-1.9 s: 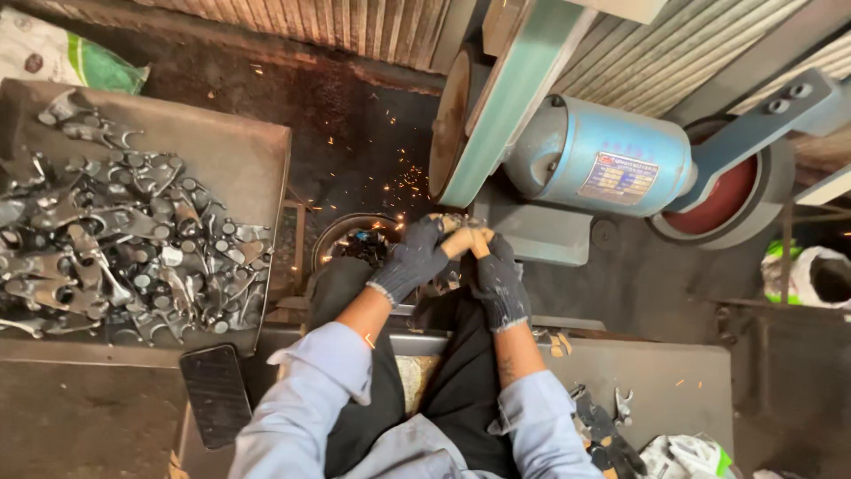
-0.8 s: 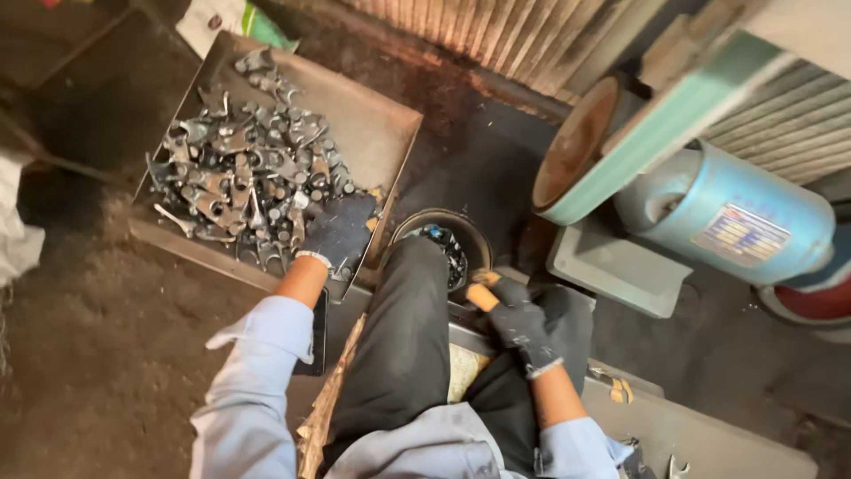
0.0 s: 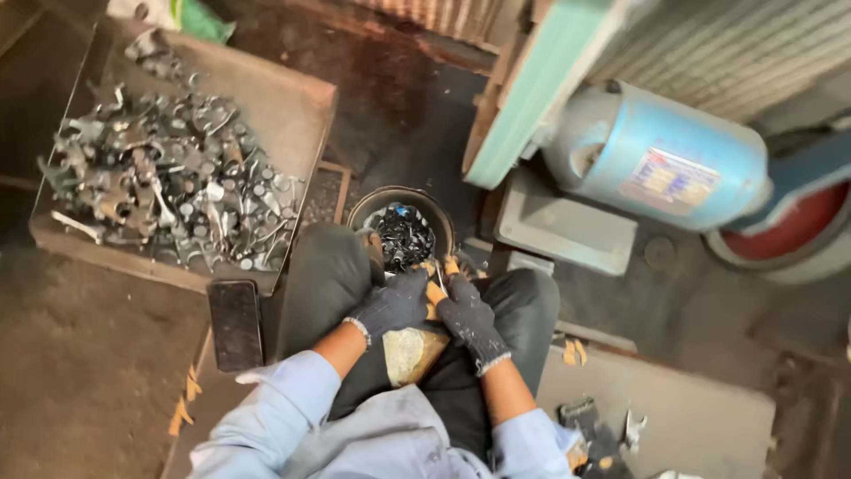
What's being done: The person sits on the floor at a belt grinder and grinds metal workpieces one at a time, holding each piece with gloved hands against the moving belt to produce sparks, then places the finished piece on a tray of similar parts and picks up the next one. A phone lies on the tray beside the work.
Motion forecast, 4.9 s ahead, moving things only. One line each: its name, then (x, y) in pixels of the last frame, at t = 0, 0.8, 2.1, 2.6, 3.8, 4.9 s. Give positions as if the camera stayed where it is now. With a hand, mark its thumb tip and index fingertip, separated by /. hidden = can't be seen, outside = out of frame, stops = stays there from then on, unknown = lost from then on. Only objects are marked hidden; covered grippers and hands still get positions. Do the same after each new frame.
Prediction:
forked metal workpiece: (440, 277) (439, 281) (442, 276) (455, 261) (480, 232) (473, 203)
left hand: (441, 309)/(428, 279) (429, 317)/(424, 292) (433, 310)/(429, 286) (454, 313)/(460, 269) (477, 260)/(494, 229) (485, 215)/(494, 208)
right hand: (431, 290)/(448, 284) (432, 303)/(457, 285) (431, 287)/(451, 269) (436, 286)/(435, 261) (484, 241)/(491, 199) (461, 216)/(467, 197)

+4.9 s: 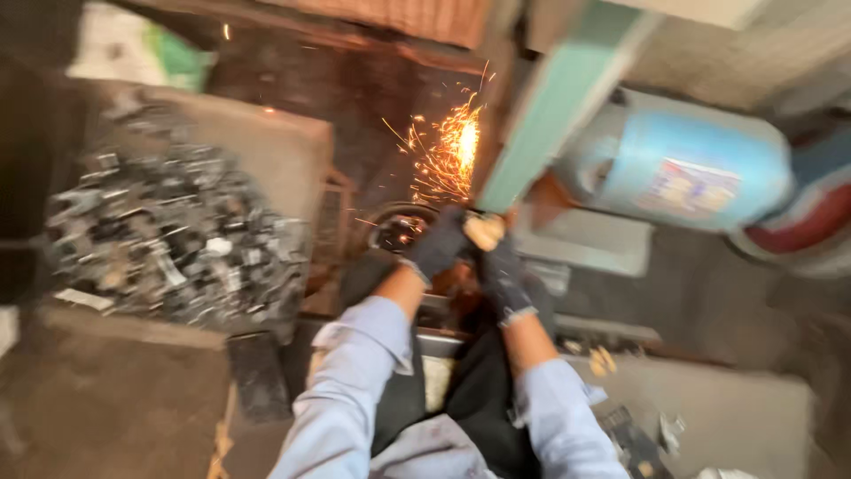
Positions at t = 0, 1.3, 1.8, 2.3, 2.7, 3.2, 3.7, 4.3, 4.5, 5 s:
forked metal workpiece: hidden hidden hidden (442, 320) (482, 307) (492, 290) (485, 225) (474, 294) (487, 280) (482, 219)
left hand: (492, 230)/(501, 222) (288, 219)/(277, 202) (288, 230)/(292, 213) (431, 320)/(438, 297) (467, 341)/(467, 291) (488, 329)/(493, 266) (488, 242)/(497, 235) (486, 333)/(481, 283) (487, 316)/(494, 269) (489, 234)/(499, 227)
right hand: (468, 234)/(472, 213) (420, 327)/(433, 287) (416, 329)/(428, 289) (461, 321)/(433, 312) (465, 324)/(503, 282) (491, 316)/(515, 273) (470, 231)/(470, 225) (468, 333)/(467, 298) (479, 311)/(479, 284) (468, 232)/(476, 212)

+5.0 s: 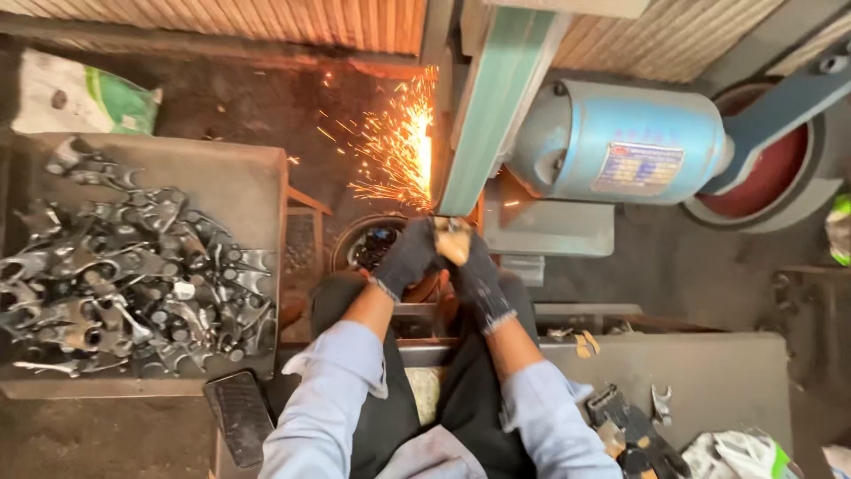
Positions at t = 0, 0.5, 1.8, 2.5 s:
forked metal workpiece: hidden hidden (450, 235) (455, 285)
left hand: (458, 238)/(467, 229) (260, 252)/(271, 231) (457, 228)/(467, 232) (454, 334)/(436, 275)
right hand: (437, 239)/(443, 218) (405, 333)/(414, 287) (433, 262)/(432, 240) (450, 314)/(445, 287)

